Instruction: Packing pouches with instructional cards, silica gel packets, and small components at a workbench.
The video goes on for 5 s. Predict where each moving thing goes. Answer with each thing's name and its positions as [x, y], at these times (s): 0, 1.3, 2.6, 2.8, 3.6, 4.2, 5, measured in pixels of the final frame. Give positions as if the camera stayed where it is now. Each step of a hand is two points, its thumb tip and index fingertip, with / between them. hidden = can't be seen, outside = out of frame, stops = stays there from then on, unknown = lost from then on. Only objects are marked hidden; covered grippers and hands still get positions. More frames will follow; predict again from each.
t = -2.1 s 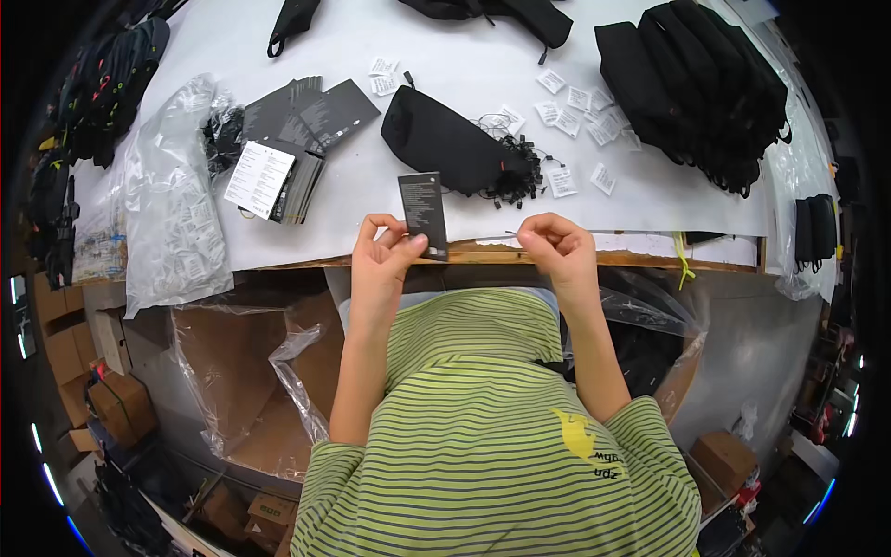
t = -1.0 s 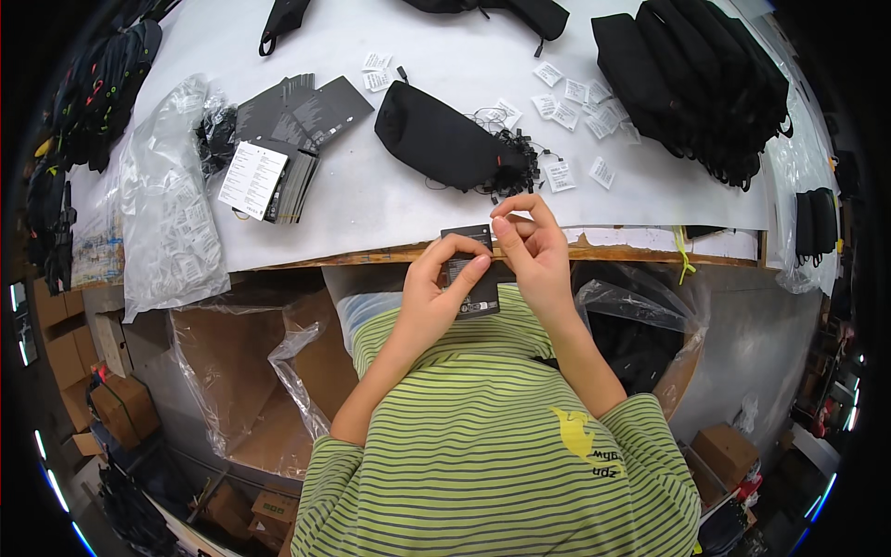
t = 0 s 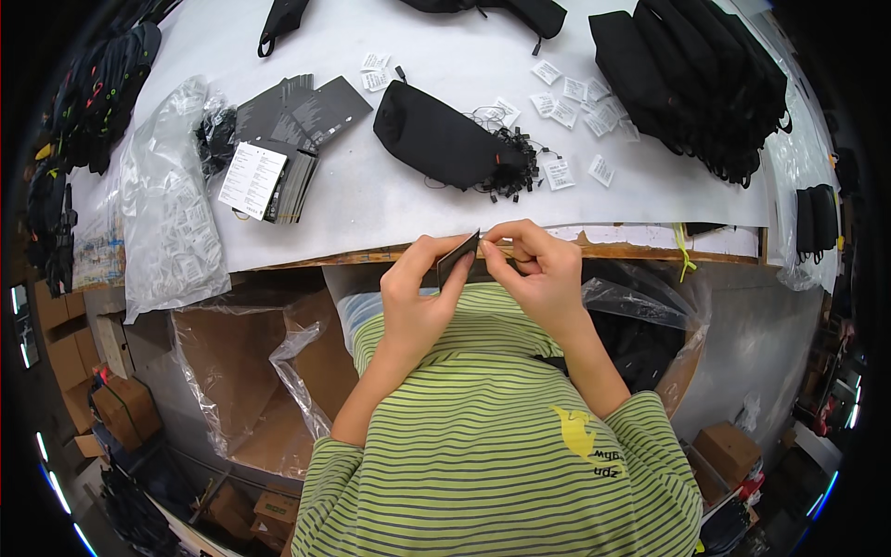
dark gray instruction card: [458, 256] [529, 234] [466, 229] [466, 228] [466, 237] stops
black tag string: [490, 242] [535, 214] [464, 253] [464, 252] [454, 267] [470, 261] [468, 266]
black zippered pouch: [434, 136] [425, 151] [409, 184] stops
left hand: [466, 259]/[462, 239] [475, 216]/[479, 205] [457, 261]/[454, 262] [457, 261]/[452, 260] [458, 263]/[440, 256] [462, 269]/[455, 264] [460, 275]/[458, 271]
right hand: [486, 247]/[492, 239] [537, 227]/[536, 225] [473, 240]/[452, 244] [473, 242]/[452, 243] [471, 263]/[458, 258] [483, 254]/[465, 248] [478, 256]/[463, 258]

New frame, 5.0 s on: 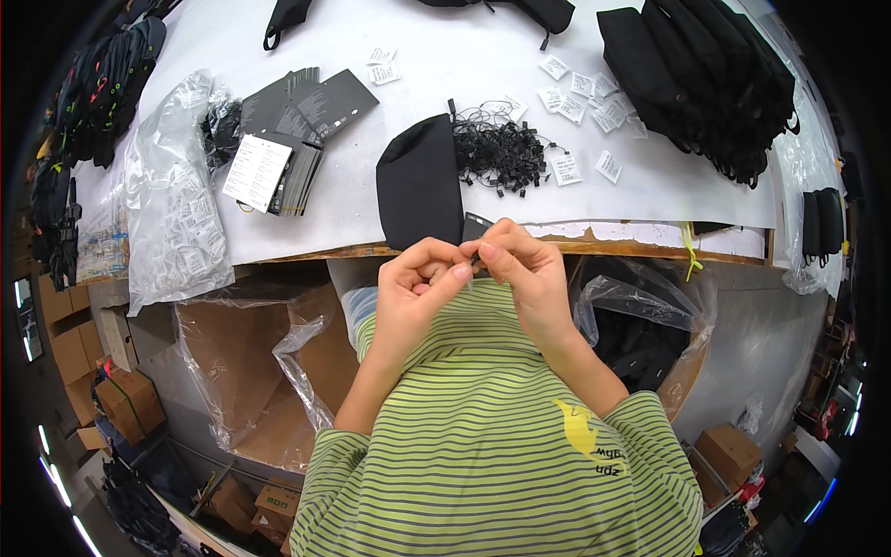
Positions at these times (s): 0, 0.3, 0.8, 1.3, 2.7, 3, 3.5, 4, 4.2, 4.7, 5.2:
dark gray instruction card: [477, 230] [482, 226] [478, 235] [476, 237] hidden hidden hidden [624, 197] [588, 204] [522, 223] hidden
black tag string: [473, 260] [473, 258] [472, 256] [472, 257] hidden hidden hidden [555, 222] [568, 266] hidden hidden
black zippered pouch: [419, 182] [419, 182] [419, 182] [419, 182] [446, 240] [447, 252] [451, 239] [425, 275] [452, 317] [475, 298] [506, 302]
left hand: [465, 269]/[463, 265] [465, 264]/[464, 266] [465, 264]/[459, 261] [465, 261]/[460, 260] [422, 265]/[435, 243] [425, 268]/[436, 253] [426, 263]/[418, 252] [399, 291]/[385, 274] [442, 342]/[432, 324] [448, 325]/[442, 304] [561, 221]/[544, 217]
right hand: [483, 250]/[469, 252] [483, 249]/[466, 248] [485, 244]/[469, 246] [480, 249]/[465, 245] [487, 242]/[493, 230] [483, 260]/[485, 248] [491, 274]/[509, 203] [623, 211]/[623, 207] [588, 176]/[568, 186] [531, 206]/[525, 225] [529, 338]/[549, 322]

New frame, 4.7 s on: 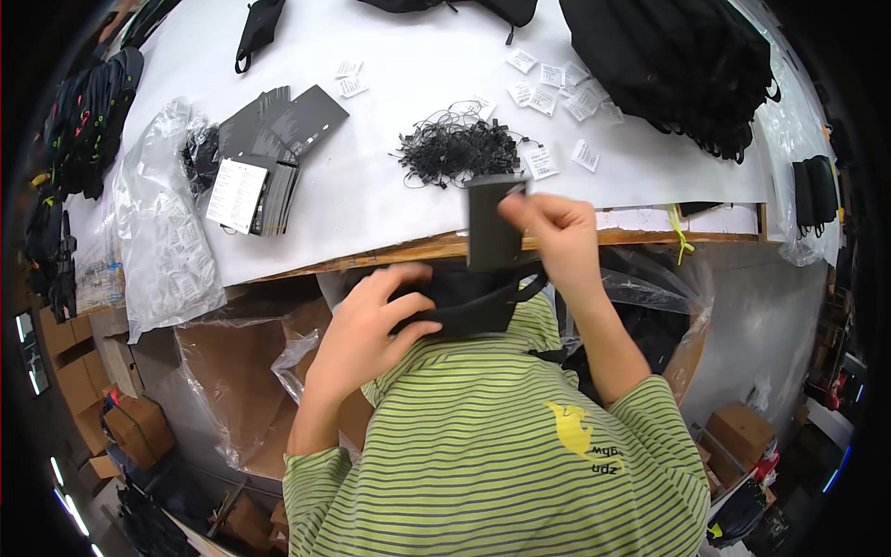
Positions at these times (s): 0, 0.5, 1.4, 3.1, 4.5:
black zippered pouch: [452, 302] [484, 304] [469, 194] [403, 224] [460, 262]
left hand: [431, 331]/[424, 310] [538, 216]/[521, 214] [418, 219]/[402, 171] [384, 196]/[404, 184] [382, 248]/[381, 229]
right hand: [502, 204]/[499, 224] [515, 338]/[536, 320] [522, 267]/[533, 248] [470, 317]/[488, 306] [551, 246]/[550, 225]

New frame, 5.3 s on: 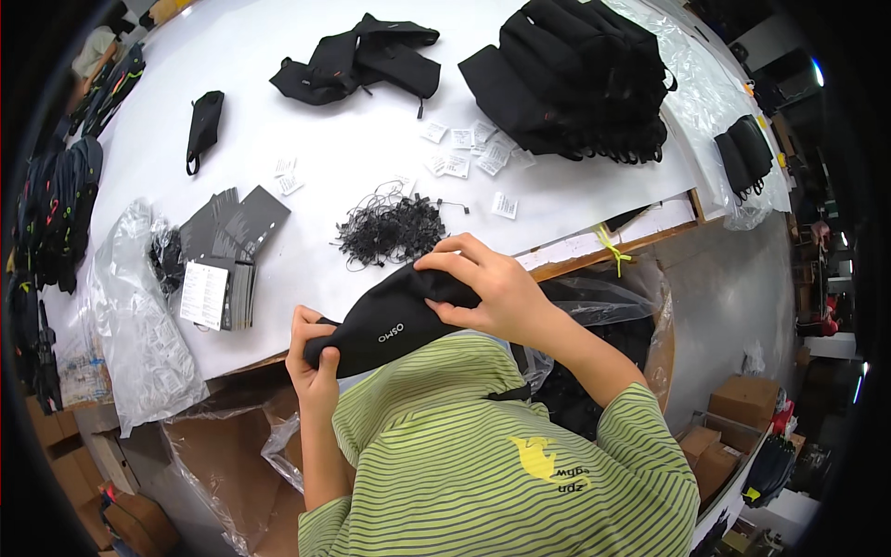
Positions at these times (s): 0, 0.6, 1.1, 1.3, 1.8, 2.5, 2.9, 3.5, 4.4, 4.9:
black zippered pouch: [390, 320] [479, 207] [582, 9] [580, 2] [589, 6] stops
dark gray instruction card: [203, 294] [203, 294] [206, 292] [206, 290] [211, 294] [330, 304] [345, 304] [379, 303] [487, 256] [493, 267]
black tag string: [455, 206] [455, 206] [455, 206] [455, 206] [454, 207] [452, 200] [426, 238] [395, 283] hidden hidden
black zippered pouch: [334, 60] [334, 60] [334, 60] [334, 60] [334, 60] [334, 60] [334, 60] [334, 60] [334, 60] [334, 113]
black zippered pouch: [299, 84] [299, 84] [299, 84] [299, 84] [299, 84] [299, 84] [299, 84] [299, 84] [299, 84] [298, 129]
left hand: [338, 350]/[332, 336] [292, 309]/[297, 292] [221, 298]/[196, 281] [230, 306]/[214, 286] [196, 301]/[192, 292] [331, 311]/[325, 296] [340, 299]/[335, 287] [382, 298]/[377, 274] [343, 109]/[331, 122] [330, 148]/[296, 157]
right hand: [440, 305]/[428, 269] [555, 207]/[558, 182] [617, 32]/[604, 6] [607, 34]/[593, 11] [470, 216]/[476, 211] [459, 198]/[463, 190] [428, 235]/[436, 236] [393, 283]/[400, 277] [462, 217]/[469, 233] [460, 230]/[464, 244]

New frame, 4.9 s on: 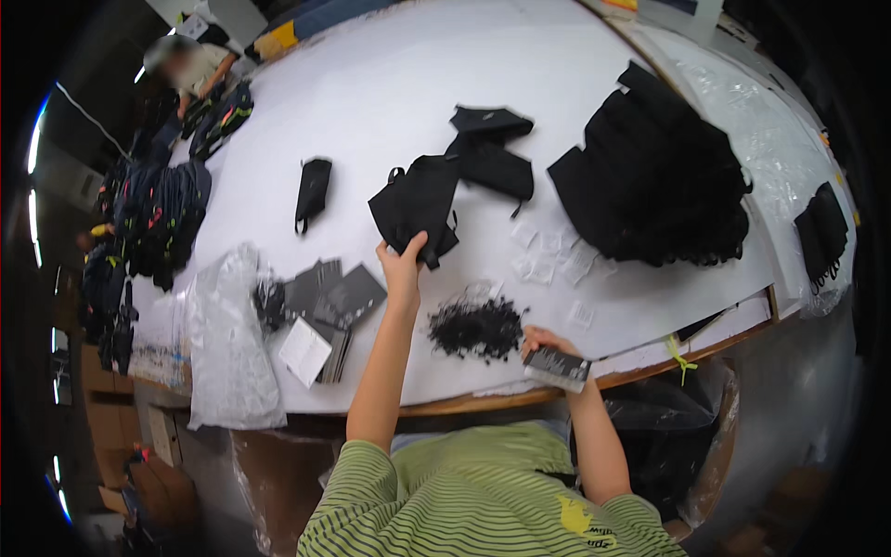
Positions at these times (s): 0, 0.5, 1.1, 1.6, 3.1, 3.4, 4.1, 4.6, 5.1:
dark gray instruction card: [557, 368] [547, 389] [442, 416] [442, 421] hidden [498, 431] hidden hidden [511, 408]
black tag string: hidden hidden [441, 395] [441, 402] [453, 414] hidden hidden hidden hidden
black zippered pouch: [425, 202] [428, 329] [423, 335] [416, 347] [436, 345] [434, 347] [441, 403] [439, 401] [440, 415]
black zippered pouch: [391, 214] [395, 350] stops
left hand: [421, 236]/[391, 236] [418, 396]/[403, 386] [438, 404]/[430, 398] [412, 407]/[410, 405] [476, 447]/[473, 439] [465, 436]/[473, 424] [428, 416]/[432, 403] [424, 410]/[428, 397] [423, 430]/[414, 423]
right hand: [534, 327]/[537, 340] [519, 358]/[519, 366] [454, 401]/[452, 392] [467, 395]/[468, 385] [467, 355]/[468, 361] [458, 376]/[467, 369] [486, 395]/[455, 383] [472, 402]/[452, 384] [502, 427]/[504, 403]

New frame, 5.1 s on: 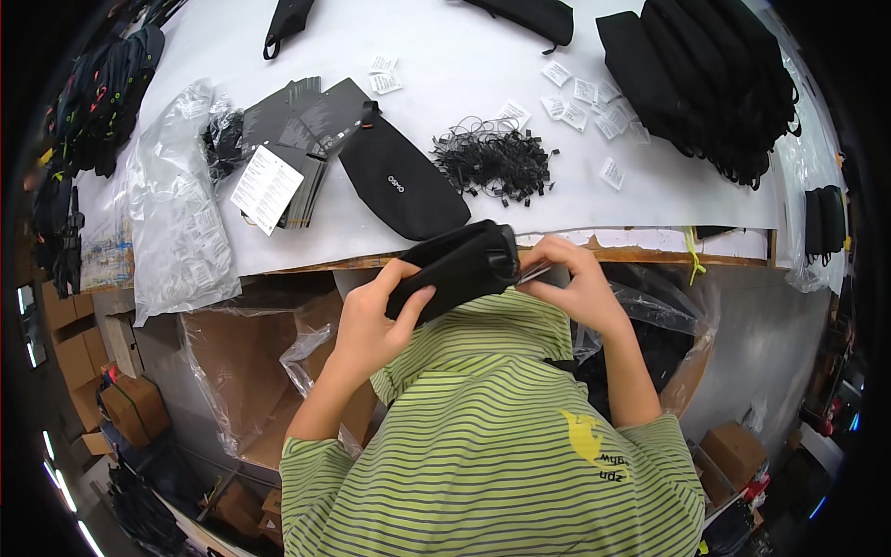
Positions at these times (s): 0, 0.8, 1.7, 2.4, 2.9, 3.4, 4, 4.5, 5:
dark gray instruction card: [533, 272] [608, 235] [592, 257] hidden hidden hidden hidden hidden hidden
black tag string: hidden [589, 291] [609, 289] hidden hidden hidden hidden hidden hidden
black zippered pouch: [452, 269] [474, 344] [505, 316] [531, 317] [588, 239] [516, 189] [494, 208] [536, 258] [511, 238]
white silica gel packet: [554, 106] [554, 106] [554, 106] [573, 142] [591, 181] hidden hidden hidden hidden
left hand: [428, 288]/[417, 277] [459, 373]/[465, 361] [469, 339]/[467, 320] [573, 121]/[580, 107] [602, 199]/[601, 184] [506, 202]/[498, 166] [492, 213]/[490, 185] [540, 245]/[539, 225] [505, 219]/[514, 217]
right hand: [522, 293]/[525, 264] [607, 214]/[591, 220] [601, 254]/[605, 266] [555, 350]/[567, 335] [614, 278]/[619, 265] [570, 248]/[575, 231] [597, 250]/[593, 221] [606, 204]/[615, 203] [559, 253]/[576, 256]

